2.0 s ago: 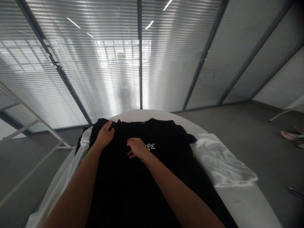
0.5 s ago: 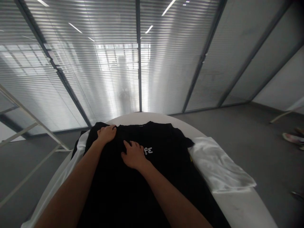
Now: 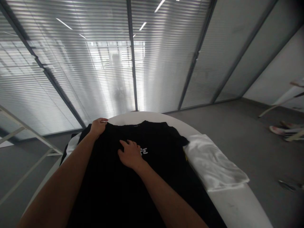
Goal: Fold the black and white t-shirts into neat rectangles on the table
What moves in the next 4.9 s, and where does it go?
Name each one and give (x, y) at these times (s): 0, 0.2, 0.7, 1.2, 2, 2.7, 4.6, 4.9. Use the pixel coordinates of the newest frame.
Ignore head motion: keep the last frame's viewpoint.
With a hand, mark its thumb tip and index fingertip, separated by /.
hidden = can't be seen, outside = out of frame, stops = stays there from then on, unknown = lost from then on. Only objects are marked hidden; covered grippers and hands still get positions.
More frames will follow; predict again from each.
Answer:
black t-shirt with printed lettering: (135, 171) (135, 171) (135, 170) (135, 171) (135, 182) (137, 177) (134, 178) (135, 179)
left hand: (107, 123)/(108, 121) (106, 125)/(107, 125) (109, 121)/(111, 123) (113, 133)/(113, 126) (116, 153)/(116, 141) (115, 152)/(115, 141) unknown
right hand: (120, 150)/(121, 141) (119, 148)/(121, 141) (123, 147)/(122, 140) (125, 146)/(124, 143) (156, 134)/(156, 131) (174, 136)/(177, 132) (181, 129)/(183, 131) (183, 128)/(181, 129)

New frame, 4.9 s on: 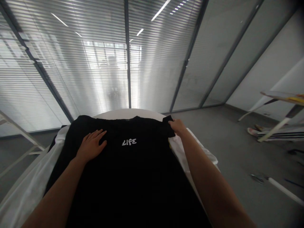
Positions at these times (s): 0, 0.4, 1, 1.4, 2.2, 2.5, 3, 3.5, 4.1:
right hand: (169, 122)/(168, 123) (170, 117)/(166, 118) (148, 134)/(148, 131) (142, 134)/(143, 127) (140, 124)/(143, 120) (140, 124)/(143, 119) (150, 123)/(155, 122) (151, 123)/(151, 121) (149, 123)/(147, 116)

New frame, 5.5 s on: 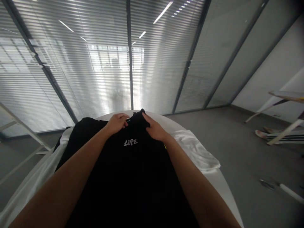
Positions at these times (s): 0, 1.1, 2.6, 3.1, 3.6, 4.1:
black t-shirt with printed lettering: (124, 170) (119, 173) (103, 200) (97, 211) (100, 207) (100, 201)
left hand: (125, 118)/(129, 119) (121, 112)/(121, 109) (96, 151)/(91, 153) (96, 154)/(99, 144) (93, 157)/(87, 155) (101, 153)/(101, 145)
right hand: (148, 129)/(142, 113) (136, 145)/(135, 144) (128, 166)/(129, 168) (120, 173)/(123, 167) (128, 164)/(128, 163) (141, 146)/(140, 147)

